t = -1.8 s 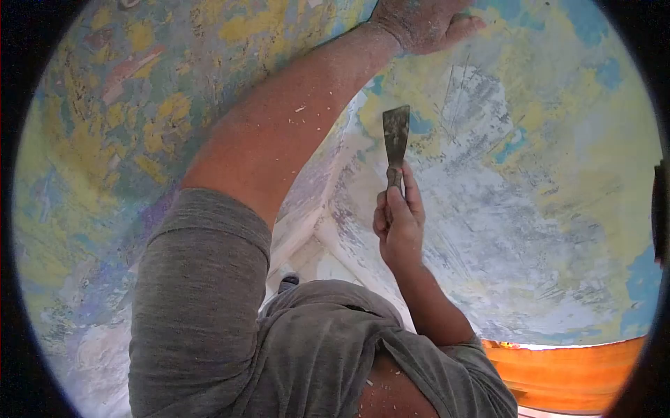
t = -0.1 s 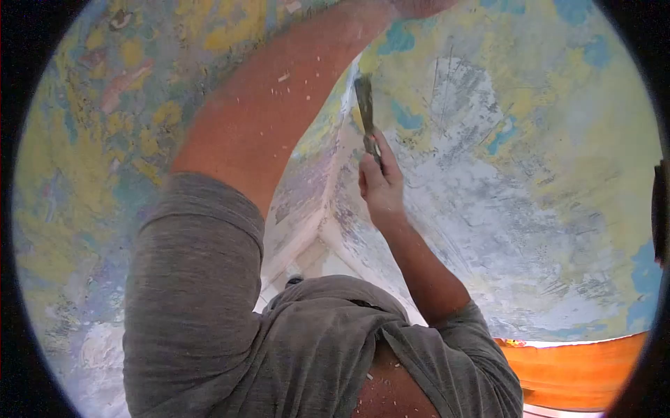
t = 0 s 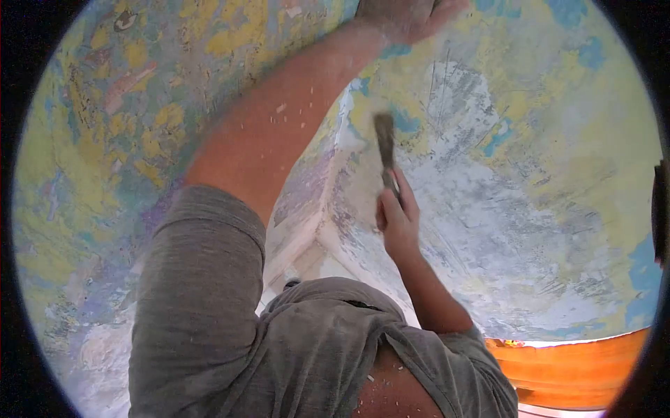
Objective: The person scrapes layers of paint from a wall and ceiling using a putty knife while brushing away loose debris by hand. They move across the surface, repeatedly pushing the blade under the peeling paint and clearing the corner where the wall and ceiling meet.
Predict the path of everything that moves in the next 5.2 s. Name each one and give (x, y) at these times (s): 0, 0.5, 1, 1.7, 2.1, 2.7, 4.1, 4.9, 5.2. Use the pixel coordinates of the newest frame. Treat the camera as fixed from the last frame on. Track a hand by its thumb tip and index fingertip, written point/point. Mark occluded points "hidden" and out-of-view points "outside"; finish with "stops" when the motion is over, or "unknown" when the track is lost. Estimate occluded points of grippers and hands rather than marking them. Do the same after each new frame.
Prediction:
metal putty knife: (387, 162) (425, 157) (409, 152) (407, 65) (401, 53) (440, 109) (394, 99) (399, 94) (410, 71)
left hand: (464, 3)/outside (384, 164)/(366, 130) (385, 159)/(359, 121) (407, 139)/(375, 93) (400, 140)/(380, 94) (410, 117)/(398, 64) (396, 73)/(419, 104) (399, 68)/(412, 100) (401, 46)/(432, 77)
right hand: (384, 192)/(391, 168) (424, 194)/(434, 165) (407, 183)/(412, 155) (413, 97)/(426, 75) (408, 83)/(406, 61) (444, 129)/(436, 100) (404, 119)/(399, 87) (406, 129)/(395, 106) (423, 118)/(411, 86)

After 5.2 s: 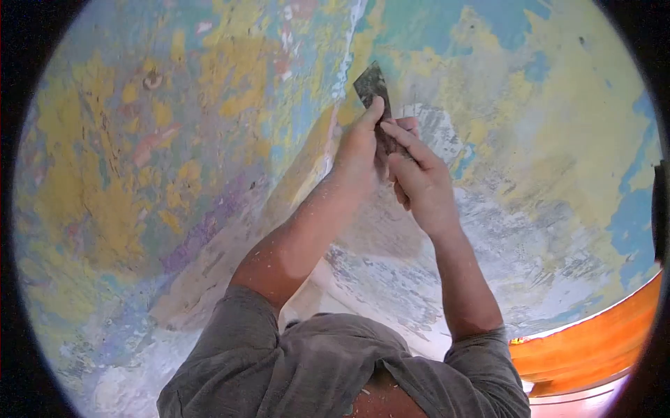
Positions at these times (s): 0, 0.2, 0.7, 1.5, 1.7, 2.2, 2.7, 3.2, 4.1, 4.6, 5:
metal putty knife: (383, 118) (399, 114) (507, 130) (545, 108) (494, 40) (510, 37) (565, 87) (520, 46) outside (518, 15) (574, 67)
left hand: (374, 97)/(402, 120) (386, 90)/(418, 109) (378, 94)/(376, 87) (392, 101)/(378, 59) (391, 103)/(379, 63) unknown
right hand: (399, 159)/(386, 132) (420, 165)/(411, 128) (527, 188)/(519, 155) (562, 159)/(558, 117) (526, 90)/(512, 54) (535, 75)/(523, 49) (579, 131)/(572, 96) (553, 99)/(537, 68) (471, 17)/(446, 1) (546, 52)/(532, 30) (596, 110)/(592, 81)

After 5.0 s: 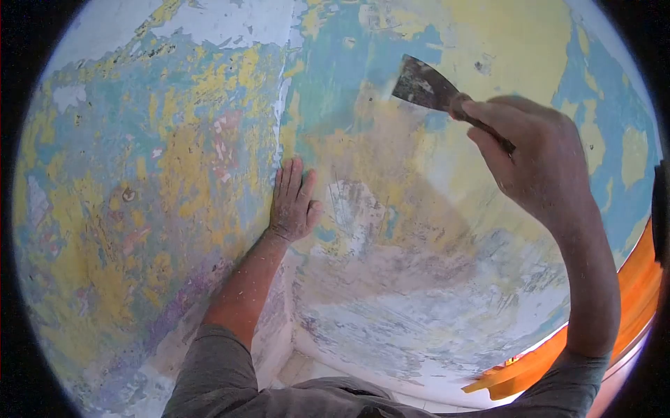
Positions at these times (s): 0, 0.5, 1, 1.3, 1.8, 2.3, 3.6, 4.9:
metal putty knife: (456, 104) (485, 104) (518, 105) (528, 107) (464, 61) (490, 61) (471, 150) (490, 106)
right hand: (489, 136)/(478, 109) (510, 134)/(498, 105) (539, 125)/(534, 97) (547, 125)/(540, 104) (492, 85)/(479, 60) (518, 81)/(506, 58) (497, 179)/(489, 161) (513, 129)/(504, 101)

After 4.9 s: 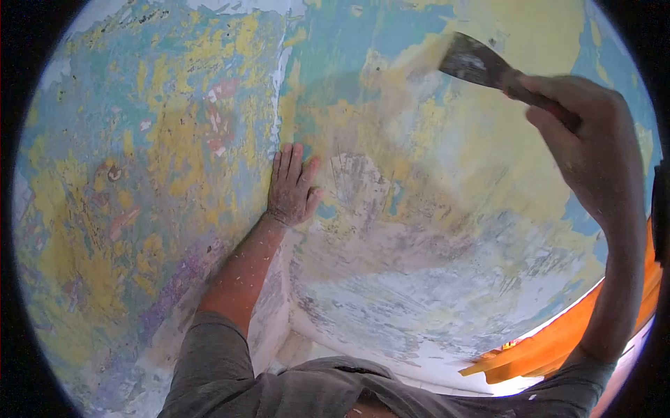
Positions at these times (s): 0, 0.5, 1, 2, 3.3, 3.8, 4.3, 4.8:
metal putty knife: (509, 82) (459, 48) (529, 62) (443, 72) (465, 69) (457, 54) (476, 58) (451, 16)
right hand: (533, 106)/(523, 78) (502, 76)/(489, 47) (538, 80)/(529, 57) (485, 86)/(464, 64) (498, 95)/(485, 72) (504, 84)/(488, 55) (510, 81)/(490, 53) (480, 29)/(466, 12)

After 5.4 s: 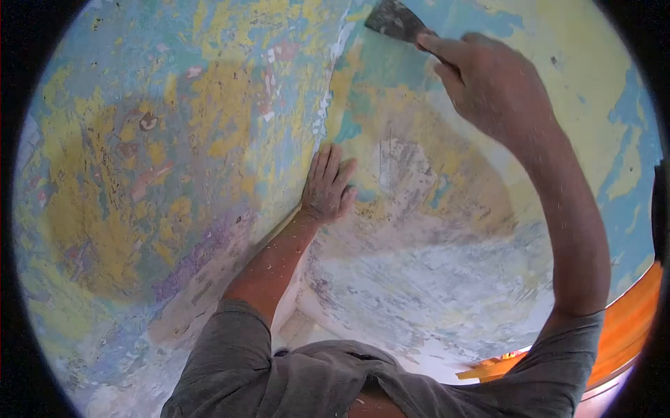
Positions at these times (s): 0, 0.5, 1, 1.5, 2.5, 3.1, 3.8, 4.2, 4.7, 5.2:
metal putty knife: (421, 38) (454, 181) (389, 199) (347, 207) (344, 182) (352, 196) (357, 198) (351, 194) (352, 160) (362, 182)
left hand: (353, 188)/(354, 159) (377, 212)/(367, 177) (371, 253)/(361, 216) (343, 208)/(352, 210) (347, 187)/(357, 193) (345, 182)/(353, 192) (350, 181)/(360, 191) (345, 184)/(355, 195) (345, 154)/(357, 163) (350, 160)/(359, 176)
right hand: (450, 64)/(430, 40) (473, 226)/(458, 189) (407, 234)/(397, 207) (355, 245)/(352, 213) (356, 214)/(342, 198) (352, 225)/(342, 206) (354, 230)/(347, 200) (346, 223)/(339, 197) (358, 196)/(347, 166) (361, 213)/(352, 177)

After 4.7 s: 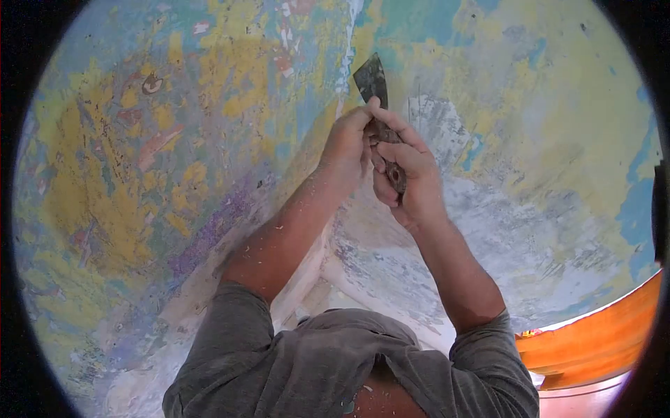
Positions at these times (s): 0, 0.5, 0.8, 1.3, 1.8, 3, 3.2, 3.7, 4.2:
metal putty knife: (380, 117) (391, 140) (390, 99) (459, 187) (457, 237) (482, 210) (478, 197) (443, 237) (488, 240)
left hand: (371, 111)/(385, 121) (377, 117)/(388, 134) (386, 85)/(393, 106) (453, 174)/(455, 186) (454, 226)/(452, 235) (479, 198)/(478, 211) (461, 161)/(456, 177) (450, 128)/(448, 88) (459, 132)/(464, 91)
right hand: (389, 153)/(375, 122) (392, 172)/(381, 134) (398, 129)/(384, 98) (479, 215)/(462, 191) (464, 261)/(454, 238) (492, 241)/(481, 214) (487, 228)/(473, 201) (456, 265)/(451, 246) (501, 264)/(492, 241)

